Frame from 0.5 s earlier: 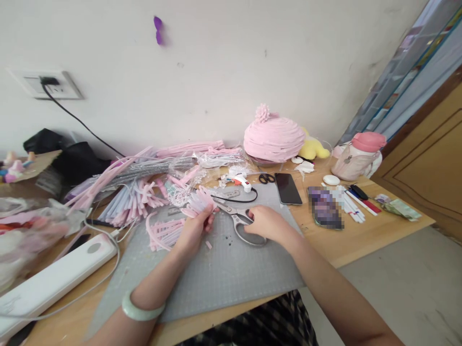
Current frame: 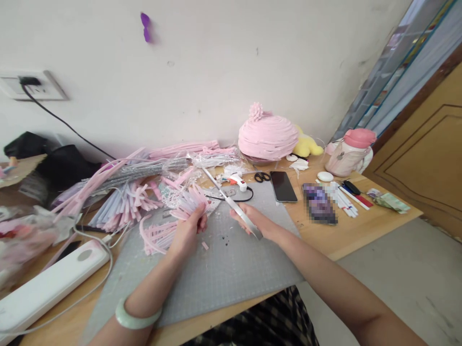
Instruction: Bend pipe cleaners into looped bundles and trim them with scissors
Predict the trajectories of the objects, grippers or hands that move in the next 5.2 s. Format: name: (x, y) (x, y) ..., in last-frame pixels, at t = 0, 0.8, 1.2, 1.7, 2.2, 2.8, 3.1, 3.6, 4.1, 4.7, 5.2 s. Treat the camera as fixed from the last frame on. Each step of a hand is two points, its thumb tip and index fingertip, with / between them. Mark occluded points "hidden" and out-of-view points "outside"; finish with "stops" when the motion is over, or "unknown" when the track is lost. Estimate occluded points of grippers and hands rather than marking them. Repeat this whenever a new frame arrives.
large silver scissors: (232, 208) (233, 197) (223, 207) (218, 218) (216, 219) (217, 218) (218, 218) (229, 205) (234, 204) stops
bundle of short pink and pale blue pipe cleaners: (193, 203) (175, 199) (167, 198) (166, 198) (171, 198) (176, 198) (176, 198) (169, 197) (201, 206) (212, 219) (214, 219)
left hand: (206, 203)/(201, 225) (192, 198)/(194, 193) (186, 195)/(191, 197) (188, 196)/(190, 202) (194, 200)/(193, 212) (196, 200)/(199, 210) (197, 200)/(199, 210) (188, 197)/(190, 196) (203, 210)/(202, 198) (210, 229)/(207, 212) (210, 231)/(205, 213)

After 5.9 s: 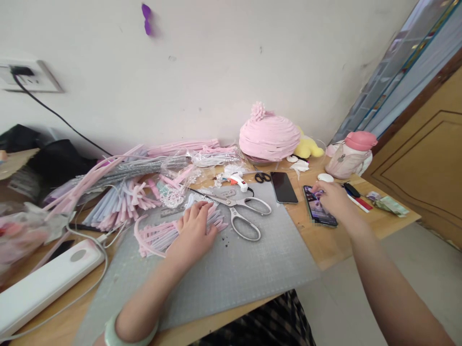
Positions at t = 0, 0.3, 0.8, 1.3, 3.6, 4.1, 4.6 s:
single long pink pipe cleaner: hidden hidden hidden hidden hidden (211, 143) (227, 153)
left hand: (211, 224)/(213, 206) (208, 221)/(213, 206) (204, 218)/(210, 205) (203, 217)/(212, 206) (212, 219)/(222, 222) (209, 216)/(217, 218) (182, 193)/(181, 190)
right hand: (325, 196)/(311, 192) (332, 203)/(320, 199) (337, 194)/(323, 192) (292, 180)/(283, 181) (225, 154)/(228, 152) (210, 146)/(207, 143) (226, 168)/(233, 178)

